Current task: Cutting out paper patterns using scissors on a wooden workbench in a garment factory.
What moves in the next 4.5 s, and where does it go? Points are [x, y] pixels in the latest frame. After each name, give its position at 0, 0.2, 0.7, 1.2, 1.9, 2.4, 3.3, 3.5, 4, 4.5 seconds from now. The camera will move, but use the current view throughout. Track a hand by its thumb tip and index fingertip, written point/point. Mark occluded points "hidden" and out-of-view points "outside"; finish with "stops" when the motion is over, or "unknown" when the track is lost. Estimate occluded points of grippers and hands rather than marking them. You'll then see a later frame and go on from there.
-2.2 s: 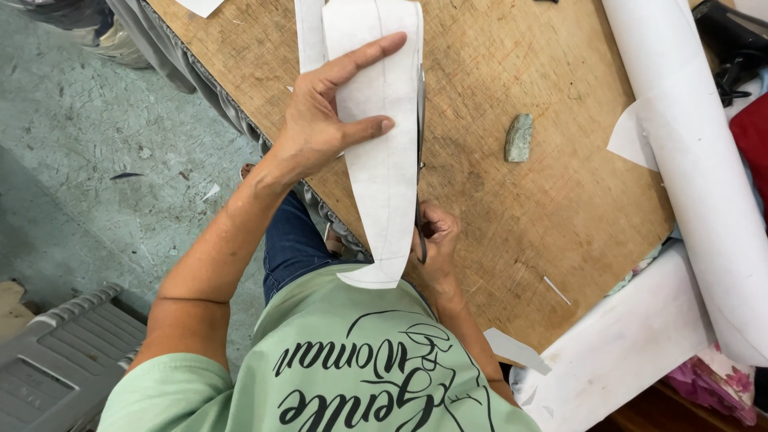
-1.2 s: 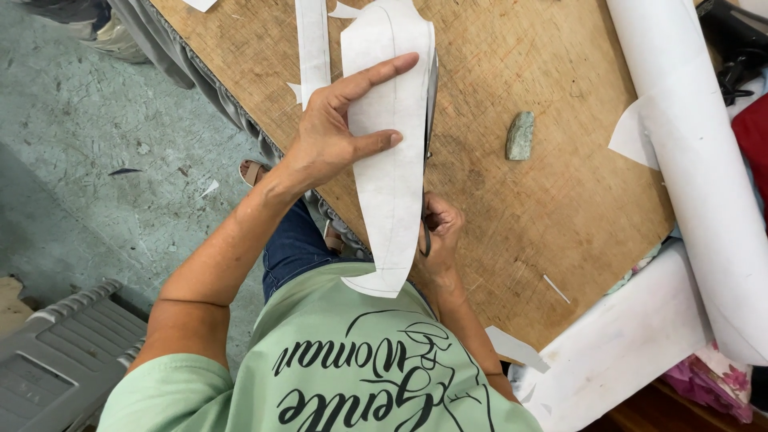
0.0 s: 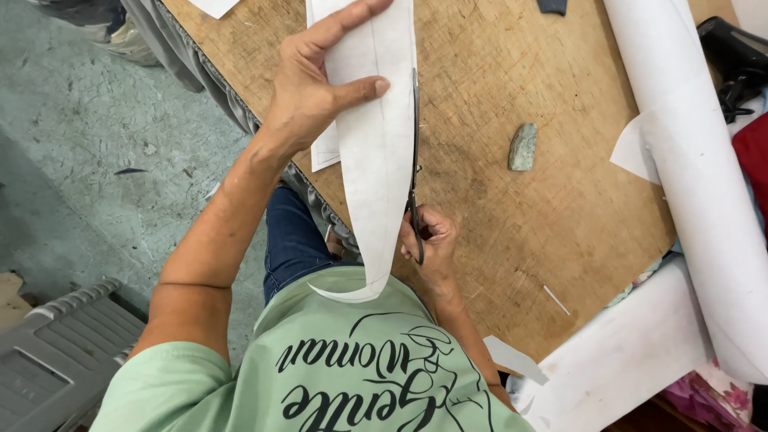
long white paper pattern piece: [377, 126] [378, 133] [382, 141] [383, 149] [386, 158] [389, 164] [375, 157] [374, 161] [378, 169] [381, 175]
left hand: [391, 85]/[380, 7] [396, 96]/[389, 16] [399, 107]/[392, 32] [401, 118]/[396, 42] [404, 126]/[403, 53] [406, 134]/[404, 67] [388, 92]/[380, 21] [390, 103]/[383, 32] [393, 111]/[390, 42] [397, 125]/[400, 59]
right hand: [398, 219]/[406, 238] [401, 218]/[411, 240] [406, 222]/[420, 241] [406, 219]/[419, 239] [403, 219]/[426, 238] [407, 217]/[426, 235] [392, 215]/[409, 237] [394, 215]/[404, 231] [395, 215]/[413, 235] [403, 214]/[421, 233]

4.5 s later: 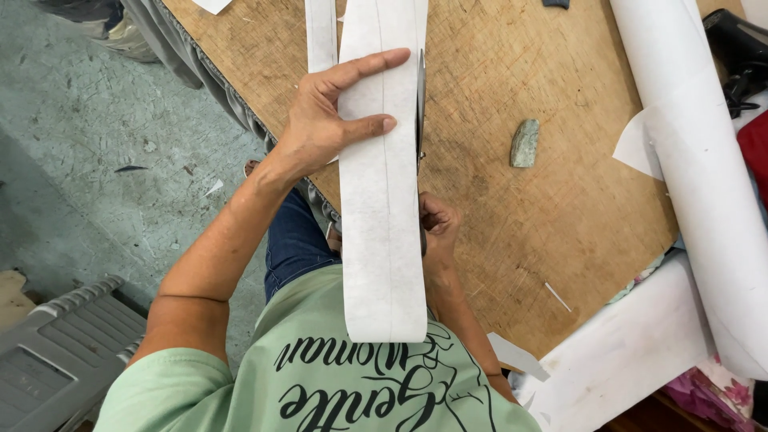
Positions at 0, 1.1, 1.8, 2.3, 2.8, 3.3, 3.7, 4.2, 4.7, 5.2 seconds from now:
long white paper pattern piece: [380, 174] [370, 183] [368, 189] [369, 189] [369, 190] [367, 194] [365, 197] stops
left hand: [397, 123]/[399, 56] [394, 94]/[386, 15] [393, 106]/[388, 34] [394, 110]/[393, 39] [394, 121]/[394, 52] [395, 108]/[388, 35] [393, 113]/[385, 43] [389, 120]/[384, 53] stops
right hand: [403, 213]/[421, 232] [400, 215]/[427, 234] [398, 211]/[413, 233] [398, 213]/[421, 235] [403, 202]/[423, 230] [402, 205]/[422, 232] [401, 203]/[420, 232] [399, 204]/[408, 229] stops

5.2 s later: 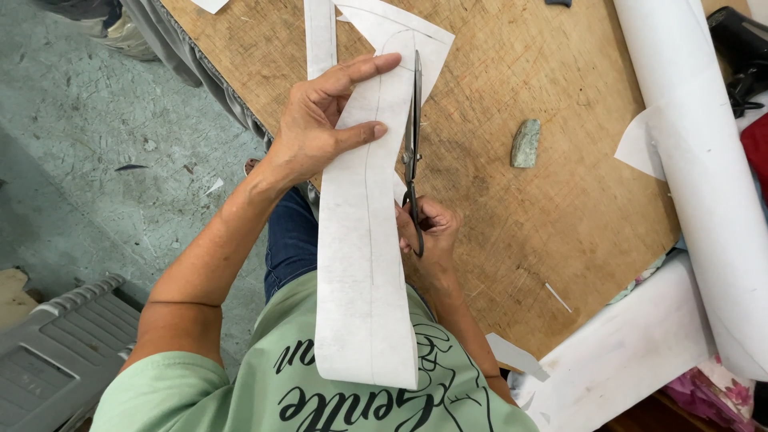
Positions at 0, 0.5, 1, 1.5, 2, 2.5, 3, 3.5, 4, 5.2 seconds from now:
metal scissors with black handles: [412, 158] [412, 157] [411, 156] [414, 153] [460, 128] [562, 100] [576, 141] [462, 168] [422, 176] [425, 168]
long white paper pattern piece: [359, 206] [353, 210] [349, 214] [349, 218] [348, 223] [412, 167] [462, 121] [382, 43] [382, 48] [386, 59]
left hand: [387, 130]/[386, 63] [384, 139]/[389, 71] [381, 145]/[388, 78] [381, 150]/[392, 91] [379, 160]/[408, 120] [343, 129]/[357, 66] [475, 208]/[481, 176] [393, 64]/[388, 42] [412, 79]/[403, 57] [417, 85]/[405, 61]
right hand: [393, 205]/[403, 231] [393, 206]/[402, 228] [393, 204]/[405, 226] [393, 203]/[407, 226] [431, 177]/[424, 174] [512, 133]/[513, 148] [526, 145]/[513, 162] [432, 214]/[427, 219] [402, 229]/[404, 236] [400, 221]/[405, 230]

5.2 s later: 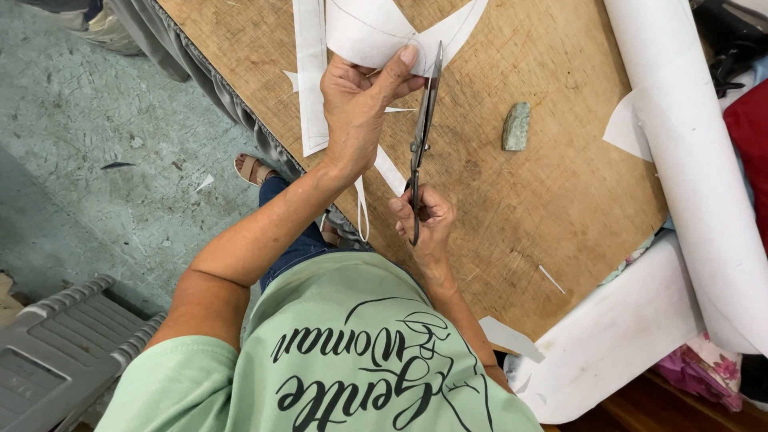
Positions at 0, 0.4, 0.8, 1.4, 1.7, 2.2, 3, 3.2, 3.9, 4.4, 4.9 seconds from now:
metal scissors with black handles: [419, 146] [419, 148] [416, 152] [414, 157] [416, 157] [412, 160] [405, 157] stops
long white paper pattern piece: [378, 31] [375, 28] [368, 22] [371, 22] [375, 30] [374, 32] [368, 37] [371, 37] [368, 41] [374, 45] [378, 47]
left hand: [409, 57]/[396, 34] [406, 54]/[393, 30] [401, 54]/[385, 33] [397, 55]/[382, 31] [399, 67]/[390, 46] [396, 69]/[384, 43] [387, 87]/[377, 53] [386, 85]/[374, 31] [387, 82]/[374, 10] [393, 90]/[384, 10] [388, 92]/[388, 13]
right hand: [395, 200]/[401, 210] [395, 199]/[405, 216] [393, 203]/[404, 219] [396, 209]/[409, 226] [399, 209]/[410, 225] [396, 211]/[412, 228] [393, 210]/[408, 224] stops

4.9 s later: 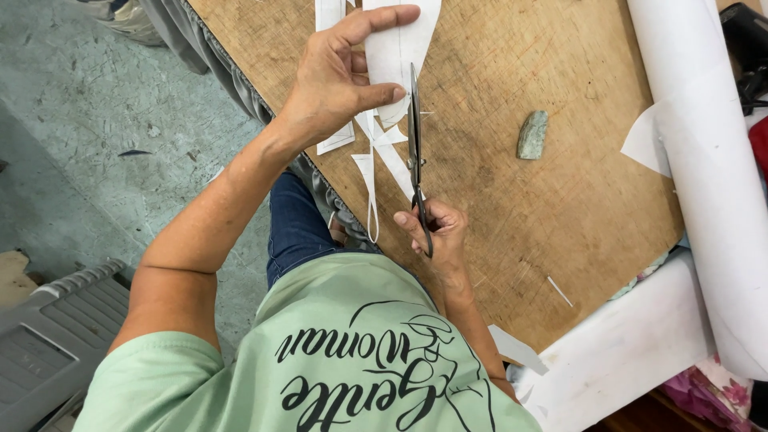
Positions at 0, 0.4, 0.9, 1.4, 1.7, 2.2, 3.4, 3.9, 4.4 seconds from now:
metal scissors with black handles: [416, 162] [416, 157] [415, 162] [424, 158] [423, 160] [428, 153] [426, 156] [433, 148] [428, 154]
long white paper pattern piece: [400, 48] [402, 50] [405, 46] [419, 50] [419, 53] [421, 60] [419, 67] [418, 81] [410, 93]
left hand: [407, 94]/[412, 14] [411, 104]/[416, 27] [405, 66]/[404, 12] [414, 76]/[411, 5] [414, 80]/[410, 7] [417, 94]/[416, 20] [416, 87]/[418, 10] [421, 105]/[428, 31] [417, 82]/[420, 6]

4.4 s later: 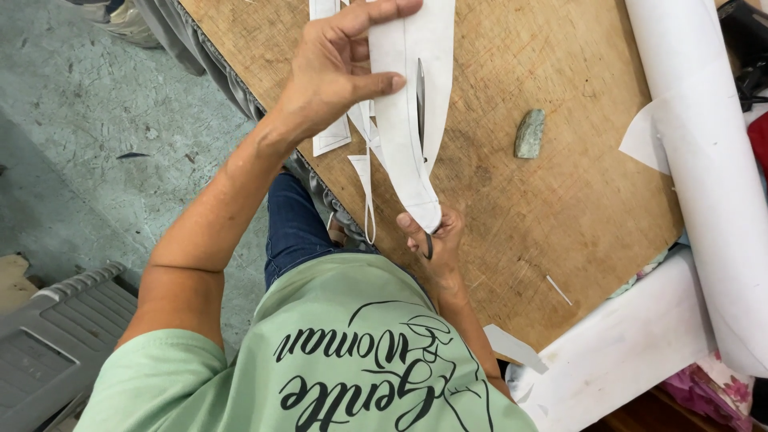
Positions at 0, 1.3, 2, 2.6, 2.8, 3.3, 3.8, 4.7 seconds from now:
long white paper pattern piece: [403, 96] [405, 110] [398, 112] [401, 121] [402, 131] [395, 137] [398, 133] [405, 136]
left hand: [409, 85]/[411, 9] [416, 124]/[422, 31] [410, 83]/[411, 4] [414, 103]/[420, 26] [415, 118]/[423, 29] [412, 118]/[415, 24] [405, 86]/[402, 5] [410, 111]/[413, 40]
right hand: [400, 215]/[412, 233] [406, 207]/[427, 227] [399, 213]/[415, 230] [398, 213]/[411, 224] [408, 206]/[421, 222] [402, 205]/[416, 222] [407, 210]/[432, 229] [404, 208]/[418, 225]

